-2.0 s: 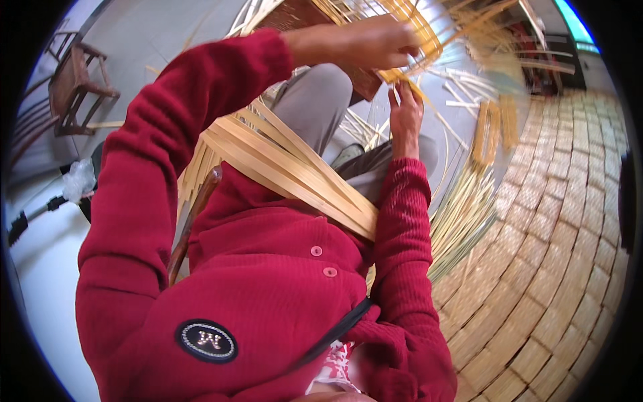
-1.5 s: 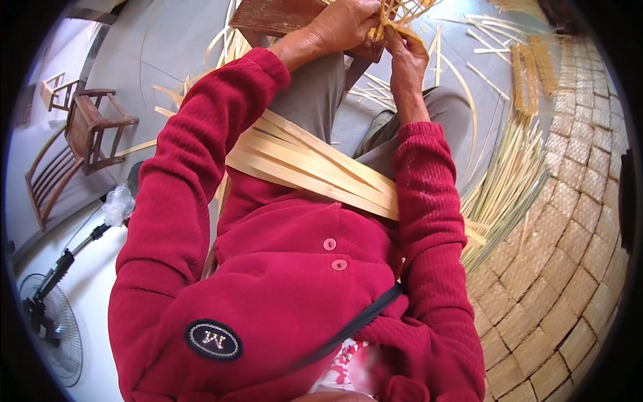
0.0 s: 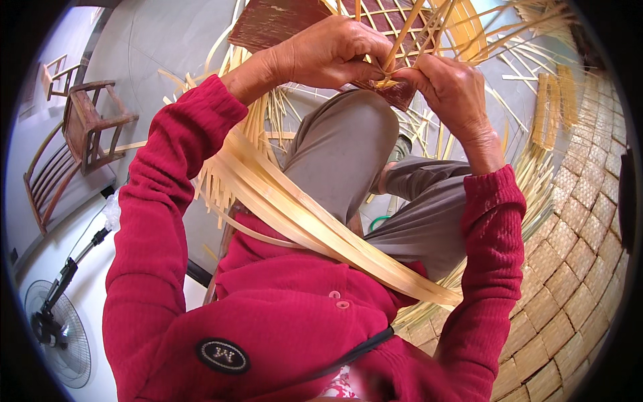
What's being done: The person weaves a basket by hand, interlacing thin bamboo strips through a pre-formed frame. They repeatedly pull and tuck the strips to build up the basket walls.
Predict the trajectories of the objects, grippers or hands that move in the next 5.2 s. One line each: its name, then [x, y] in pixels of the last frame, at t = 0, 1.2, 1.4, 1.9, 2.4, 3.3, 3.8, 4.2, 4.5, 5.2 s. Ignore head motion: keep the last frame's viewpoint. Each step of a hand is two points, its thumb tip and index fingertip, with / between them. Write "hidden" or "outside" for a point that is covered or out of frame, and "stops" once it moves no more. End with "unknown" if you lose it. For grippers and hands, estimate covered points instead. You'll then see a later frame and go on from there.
partly woven bamboo basket: [407, 28] outside outside outside outside outside outside outside outside outside
long yellow bamboo weaving strip: hidden hidden [467, 86] [504, 122] [478, 162] [499, 137] [505, 102] [512, 118] [520, 110] [432, 63]
left hand: [376, 76]/[390, 70] [375, 52]/[379, 45] [377, 55]/[377, 52] [382, 63]/[387, 53] [400, 57]/[398, 49] [394, 52]/[394, 44] [394, 48]/[393, 42] [397, 48]/[388, 39] [397, 50]/[389, 39] [339, 27]/[330, 26]
right hand: [396, 75]/[427, 77] [432, 66]/[440, 65] [435, 73]/[427, 59] [497, 69]/[458, 32] [460, 80]/[453, 77] [522, 67]/[505, 24] [539, 118]/[532, 102] [550, 166]/[540, 145] [572, 176]/[566, 124] [470, 76]/[472, 80]

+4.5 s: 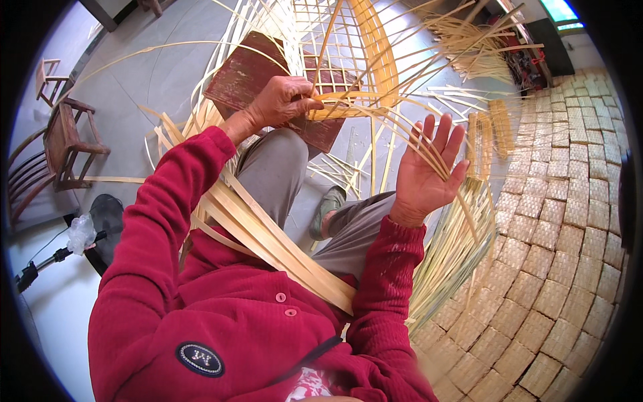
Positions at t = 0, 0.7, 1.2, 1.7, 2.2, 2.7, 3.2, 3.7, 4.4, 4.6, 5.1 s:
partly woven bamboo basket: [344, 52] [328, 66] [320, 51] [323, 55] [316, 55] [320, 65] [317, 61] [308, 58] [313, 50] stops
long yellow bamboo weaving strip: [412, 131] [346, 113] [338, 109] [334, 115] [334, 115] [335, 115] [334, 116] [383, 115] [397, 116] [392, 111] hidden
left hand: [320, 105]/[315, 98] [281, 90]/[275, 90] [287, 84]/[268, 46] [281, 68]/[278, 49] [273, 96]/[273, 79] [269, 94]/[267, 86] [259, 126]/[262, 116] [312, 116]/[321, 96] [300, 112]/[305, 104] [298, 117]/[304, 108] [300, 132]/[307, 116]
right hand: [470, 166]/[454, 128] [378, 119]/[381, 122] [366, 125]/[360, 116] [359, 131]/[354, 121] [357, 126]/[352, 118] [355, 127]/[350, 119] [354, 126]/[350, 120] [328, 117]/[327, 115] [323, 116]/[324, 115] [324, 120]/[322, 117] [327, 123]/[336, 129]

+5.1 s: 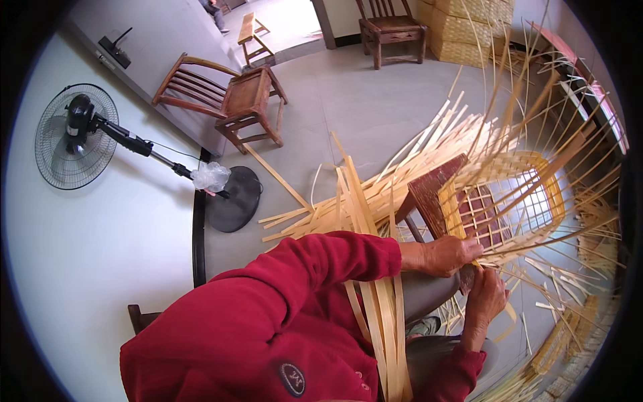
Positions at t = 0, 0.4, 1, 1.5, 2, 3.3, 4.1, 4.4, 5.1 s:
partly woven bamboo basket: [502, 206] [500, 211] [484, 213] [483, 214] [511, 200] [519, 208] [516, 205] [518, 210] [516, 214]
long yellow bamboo weaving strip: hidden hidden hidden hidden [521, 260] [499, 288] [515, 288] [515, 297] [527, 274]
left hand: [460, 264]/[472, 255] [468, 256]/[474, 253] [468, 246]/[484, 236] [466, 245]/[477, 236] [469, 236]/[471, 231] [475, 248]/[478, 238] [477, 240]/[474, 234] [473, 240]/[468, 233] [460, 219]/[455, 216]
right hand: [481, 269]/[483, 277] [484, 258]/[492, 267] [482, 250]/[487, 252] [483, 242]/[491, 250] [486, 260]/[487, 253] [505, 260]/[498, 259] [533, 297]/[525, 283] [536, 305]/[526, 293] [528, 270]/[527, 265]

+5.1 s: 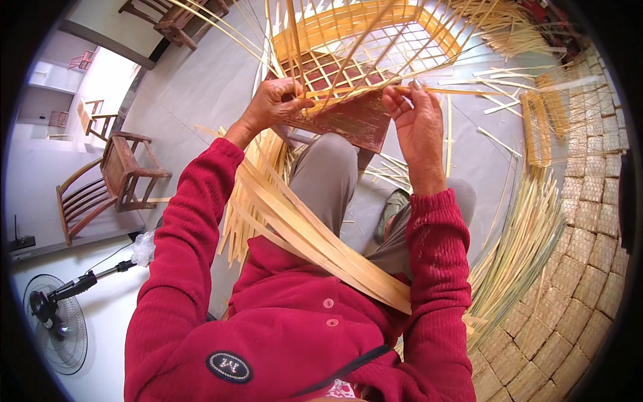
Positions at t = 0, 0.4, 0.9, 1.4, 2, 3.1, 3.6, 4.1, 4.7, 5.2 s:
partly woven bamboo basket: [362, 52] [355, 53] [358, 64] [344, 65] [343, 67] [349, 66] [347, 63] [348, 58] [348, 54] [357, 51]
long yellow bamboo weaving strip: [422, 90] [406, 103] [396, 104] [402, 103] [406, 100] [374, 97] [388, 94] [416, 119] [466, 157] [477, 184]
left hand: [310, 102]/[304, 103] [307, 103]/[302, 95] [301, 90]/[288, 81] [301, 111]/[298, 100] [290, 110]/[292, 97] [281, 100]/[279, 95] [294, 139]/[295, 131] [336, 113]/[345, 98] [343, 102]/[341, 97] [343, 99]/[342, 93]
right hand: [417, 86]/[412, 83] [402, 97]/[395, 97] [395, 98]/[385, 97] [403, 96]/[395, 97] [398, 89]/[391, 88] [367, 95]/[362, 96] [371, 98]/[367, 98] [364, 104]/[368, 102] [361, 97]/[362, 75] [370, 98]/[368, 95]

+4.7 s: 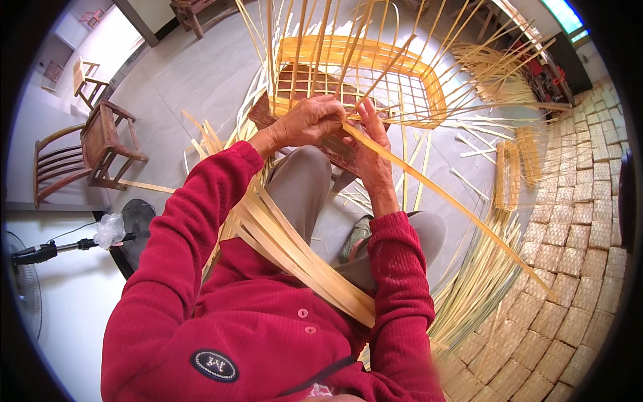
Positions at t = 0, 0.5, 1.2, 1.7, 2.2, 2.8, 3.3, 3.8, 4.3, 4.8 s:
partly woven bamboo basket: [357, 82] [365, 82] [368, 85] [351, 101] [346, 100] [349, 93] [353, 91] [360, 87] [332, 90] [335, 88]
long yellow bamboo weaving strip: [442, 193] [448, 217] [367, 185] [396, 149] [425, 180] [412, 227] [428, 217] [364, 141] [396, 160] [394, 160]
left hand: [341, 125]/[341, 120] [342, 122]/[342, 117] [342, 126]/[350, 115] [316, 128]/[328, 110] [350, 150]/[362, 141] [360, 141]/[361, 136] [362, 134]/[361, 130] [357, 129]/[361, 117] [311, 132]/[316, 118] [340, 133]/[336, 128]
right hand: [359, 124]/[363, 104] [366, 126]/[365, 124] [347, 132]/[350, 125] [382, 144]/[376, 148] [391, 166]/[397, 155] [385, 139]/[379, 128] [392, 152]/[382, 144] [383, 151]/[384, 146] [384, 146]/[379, 148] [384, 146]/[380, 148]

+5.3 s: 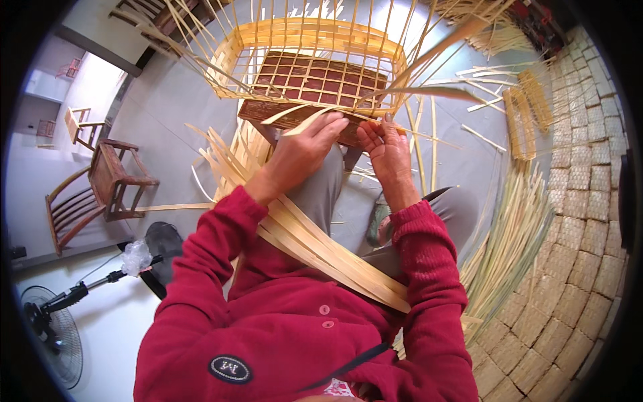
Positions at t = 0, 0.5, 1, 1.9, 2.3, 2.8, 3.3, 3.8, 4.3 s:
partly woven bamboo basket: [309, 68] [307, 63] [300, 61] [306, 61] [294, 74] [299, 72] [293, 65] stops
long yellow bamboo weaving strip: [400, 129] [442, 139] [422, 234] [434, 110] [396, 129] [424, 133] [457, 153] [431, 188] [437, 112]
left hand: [333, 135]/[342, 119] [353, 110]/[350, 104] [355, 106]/[353, 97] [346, 95]/[337, 91] [322, 116]/[319, 112] [337, 144]/[350, 134] [377, 111]/[374, 107] [374, 106]/[372, 106] [375, 98]/[375, 90]
right hand: [388, 114]/[380, 119] [391, 119]/[393, 110] [362, 102]/[362, 86] [417, 108]/[409, 109] [402, 123]/[396, 124] [413, 126]/[408, 126] [410, 127]/[411, 118] [382, 101]/[388, 81] [394, 105]/[393, 102]

